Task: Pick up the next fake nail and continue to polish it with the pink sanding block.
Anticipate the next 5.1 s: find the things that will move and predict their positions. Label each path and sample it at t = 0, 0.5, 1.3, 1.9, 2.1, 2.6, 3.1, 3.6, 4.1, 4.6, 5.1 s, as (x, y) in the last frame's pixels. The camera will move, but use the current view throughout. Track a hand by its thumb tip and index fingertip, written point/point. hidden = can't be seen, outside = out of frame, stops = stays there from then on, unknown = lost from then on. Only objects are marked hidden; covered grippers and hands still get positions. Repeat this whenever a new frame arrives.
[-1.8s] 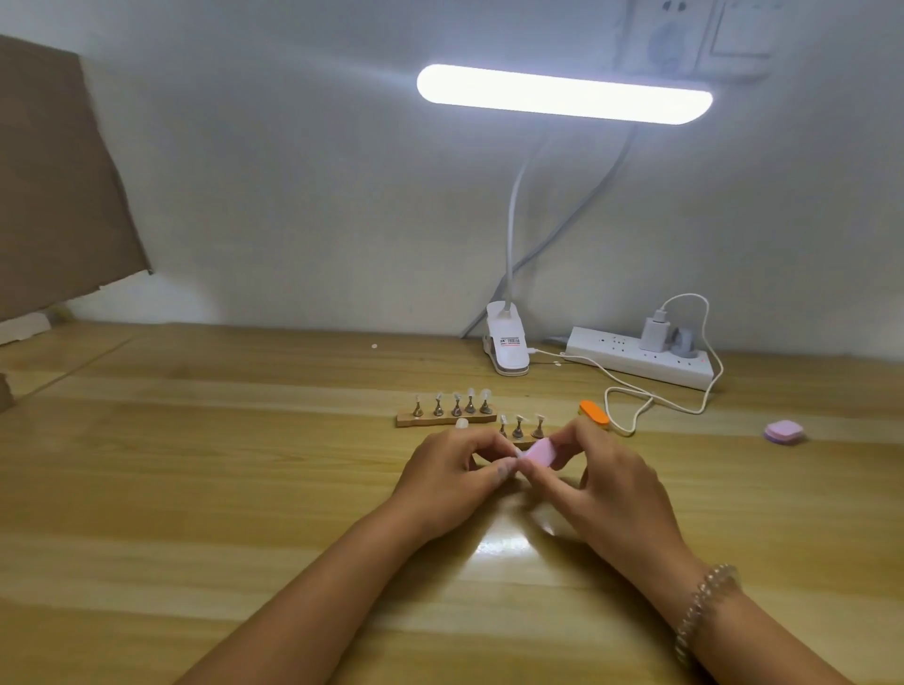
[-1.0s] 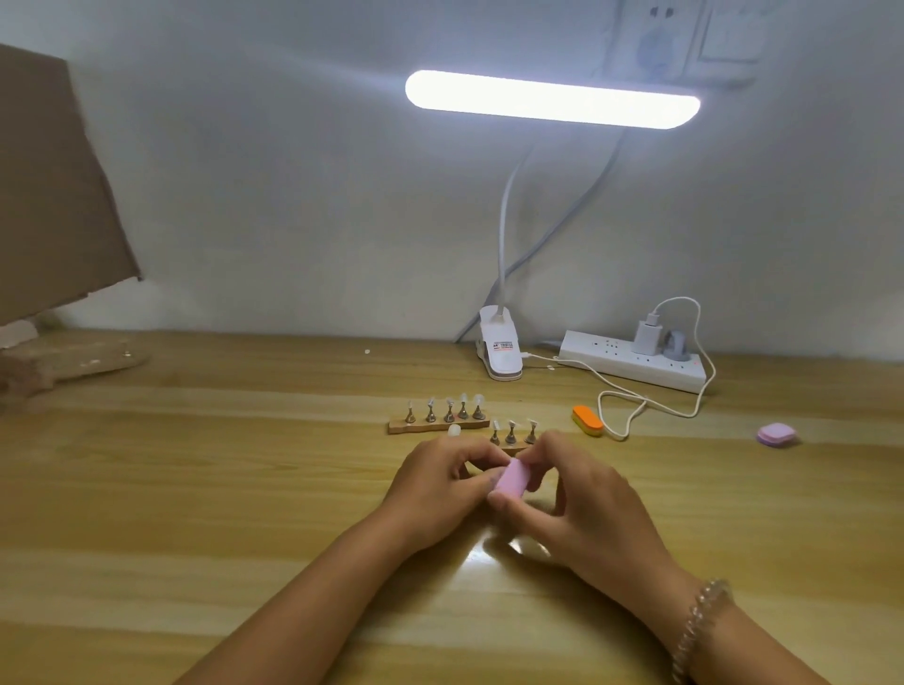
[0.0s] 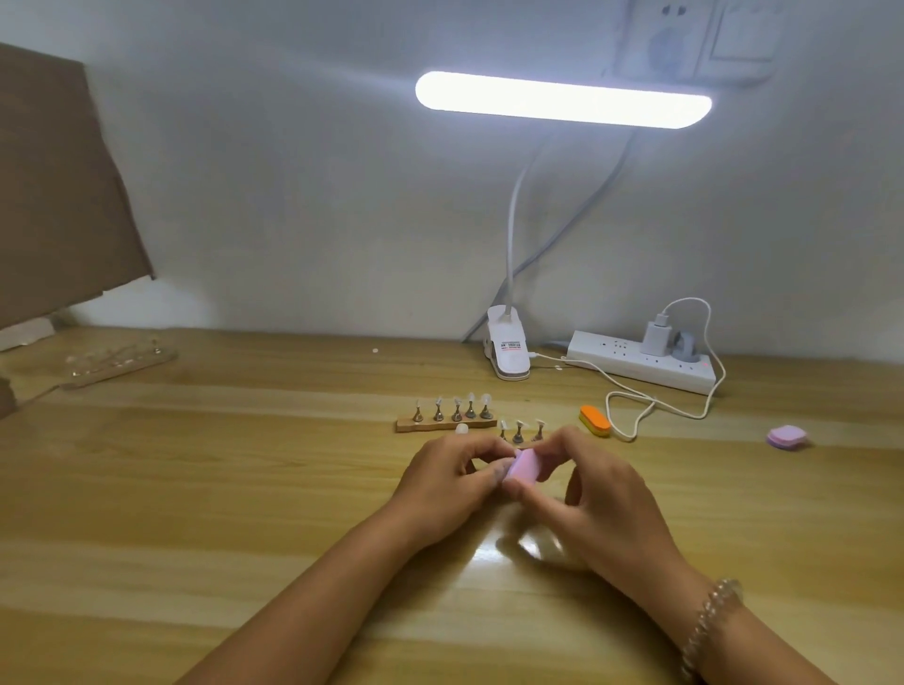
pink sanding block: (524, 468) (529, 462) (541, 456) (521, 478) (527, 470) (527, 477) (517, 483) (524, 480) (524, 476) (519, 484) (537, 462)
left hand: (506, 463)/(521, 464) (509, 462)/(524, 468) (521, 472)/(528, 473) (515, 485)/(530, 479) (514, 482)/(527, 474) (509, 481)/(519, 477) (516, 479)/(520, 478) (514, 475)/(531, 463) (510, 473)/(529, 459) (509, 469)/(528, 460) (515, 475)/(522, 472)
right hand: (507, 485)/(535, 467) (508, 485)/(549, 462) (520, 465)/(548, 461) (510, 491)/(534, 475) (516, 482)/(541, 472) (514, 490)/(543, 476) (504, 499)/(532, 478) (507, 501)/(539, 475) (513, 493)/(536, 472) (503, 507)/(532, 484) (515, 484)/(549, 470)

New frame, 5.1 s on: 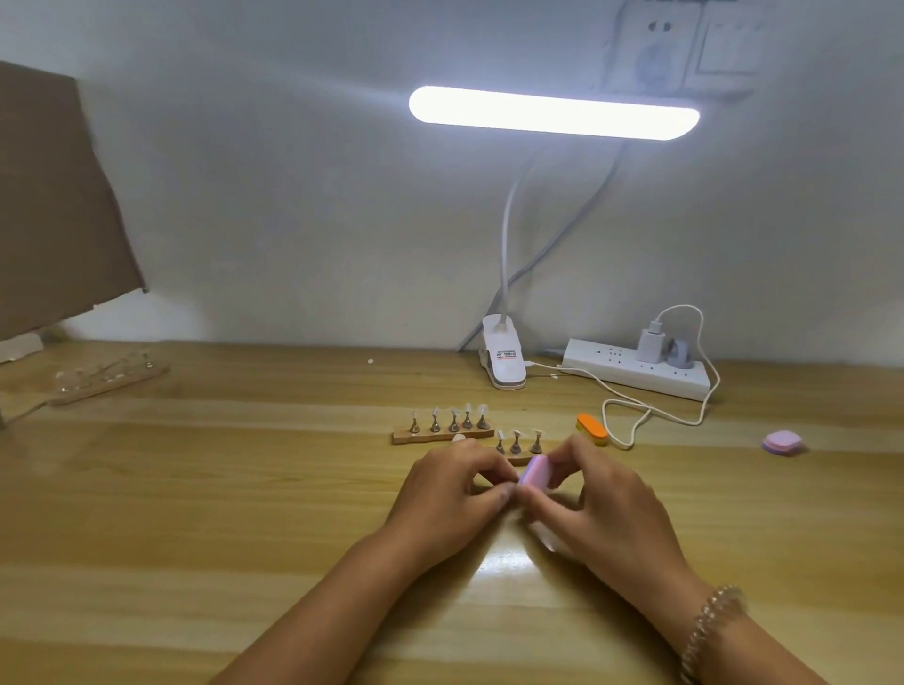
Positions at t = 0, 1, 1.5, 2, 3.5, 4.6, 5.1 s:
pink sanding block: (535, 473) (535, 471) (544, 473) (532, 483) (540, 470) (519, 487) (518, 486)

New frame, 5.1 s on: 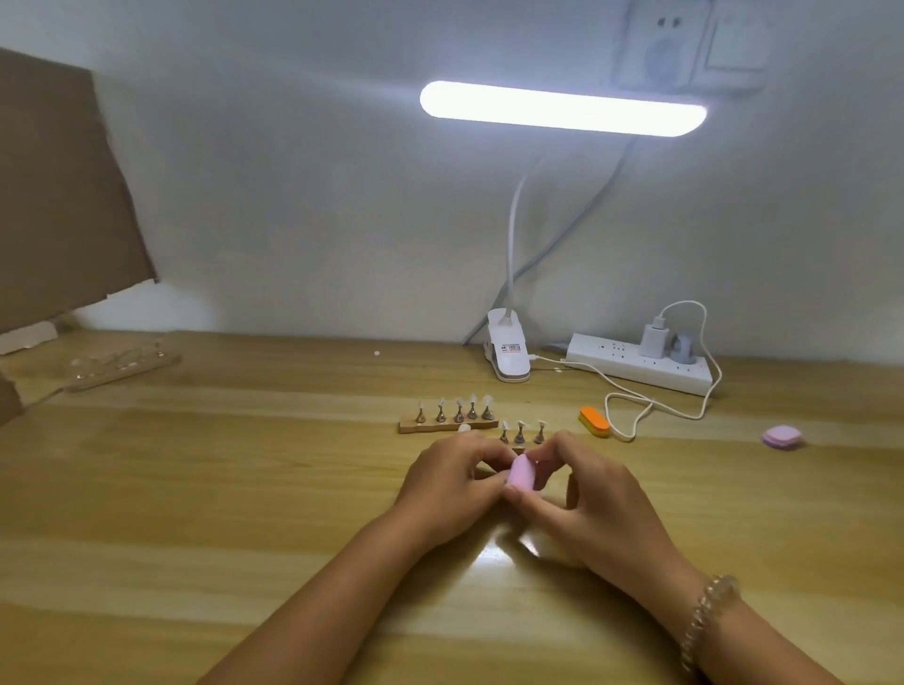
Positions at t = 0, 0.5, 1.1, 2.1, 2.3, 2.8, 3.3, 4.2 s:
pink sanding block: (521, 473) (525, 474) (537, 459) (529, 476) (527, 476) (526, 474) (524, 478) (534, 469)
left hand: (517, 475)/(526, 469) (516, 476)/(526, 470) (520, 470)/(528, 465) (513, 475)/(525, 470) (513, 477)/(522, 476) (521, 486)/(519, 483) (521, 486)/(516, 487) (521, 486)/(528, 479)
right hand: (510, 487)/(535, 474) (510, 490)/(536, 475) (519, 476)/(547, 462) (516, 491)/(547, 476) (517, 489)/(544, 477) (517, 485)/(539, 474) (513, 488)/(540, 474) (514, 488)/(553, 469)

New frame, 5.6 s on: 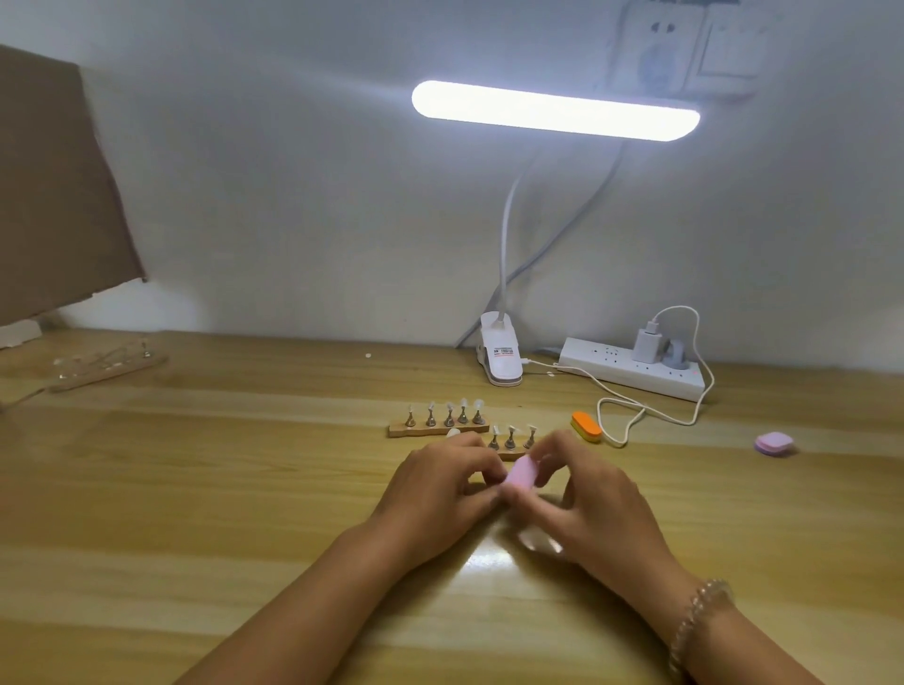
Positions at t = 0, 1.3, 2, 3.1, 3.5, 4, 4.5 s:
pink sanding block: (521, 473) (532, 466) (521, 488) (531, 461) (517, 478) (513, 482) (537, 463)
right hand: (501, 497)/(531, 471) (508, 486)/(543, 468) (505, 504)/(540, 486) (511, 477)/(542, 466) (502, 492)/(533, 477) (499, 497)/(530, 482) (510, 482)/(542, 467)

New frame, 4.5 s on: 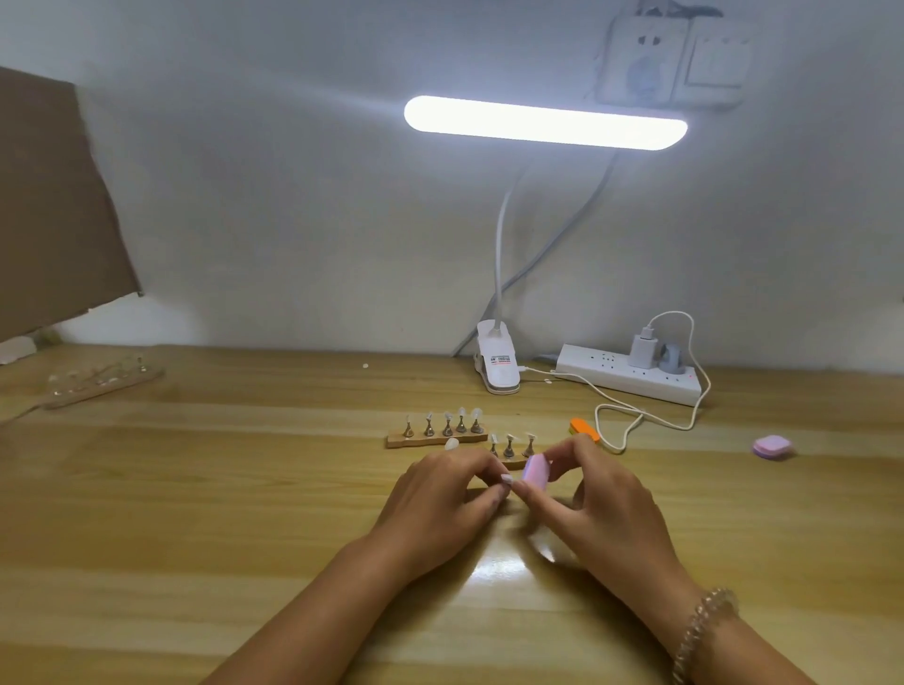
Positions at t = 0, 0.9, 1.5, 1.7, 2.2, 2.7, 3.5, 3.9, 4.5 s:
pink sanding block: (535, 472) (526, 474) (522, 484) (531, 472) (527, 478) (532, 478) (533, 474) (516, 486) (520, 480)
right hand: (509, 492)/(541, 475) (505, 501)/(532, 481) (503, 504)/(535, 489) (506, 497)/(540, 481) (503, 503)/(535, 478) (508, 504)/(544, 481) (512, 491)/(537, 469) (505, 512)/(527, 479) (504, 510)/(532, 483)

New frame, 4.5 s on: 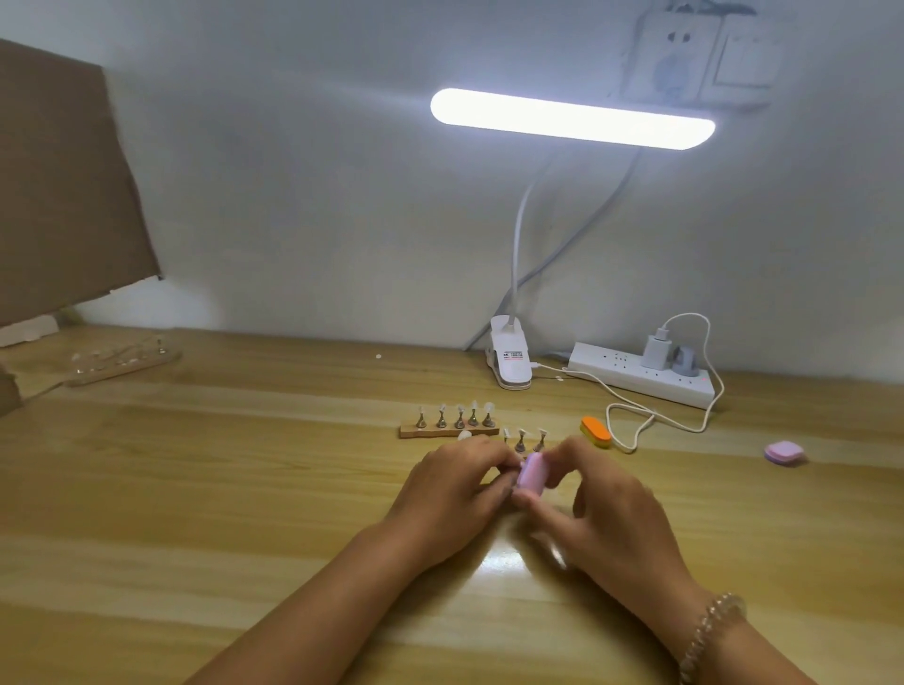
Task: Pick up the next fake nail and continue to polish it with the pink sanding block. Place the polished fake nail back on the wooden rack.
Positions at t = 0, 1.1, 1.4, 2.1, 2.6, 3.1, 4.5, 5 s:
pink sanding block: (533, 475) (535, 474) (533, 474) (573, 449) (565, 460) (574, 453) (570, 452) (558, 457)
fake nail on metal stand: (506, 438) (506, 438) (506, 438) (529, 461) (522, 472) (539, 493) stops
left hand: (516, 471)/(522, 469) (488, 447)/(500, 436) (497, 448)/(501, 434) (527, 469)/(530, 463) (522, 479)/(525, 475) (548, 502)/(538, 483) (473, 446)/(453, 425) (540, 489)/(539, 477)
right hand: (515, 502)/(544, 477) (517, 492)/(545, 473) (516, 496)/(544, 473) (553, 462)/(585, 449) (546, 469)/(575, 460) (557, 460)/(584, 454) (555, 456)/(577, 453) (546, 464)/(567, 457)

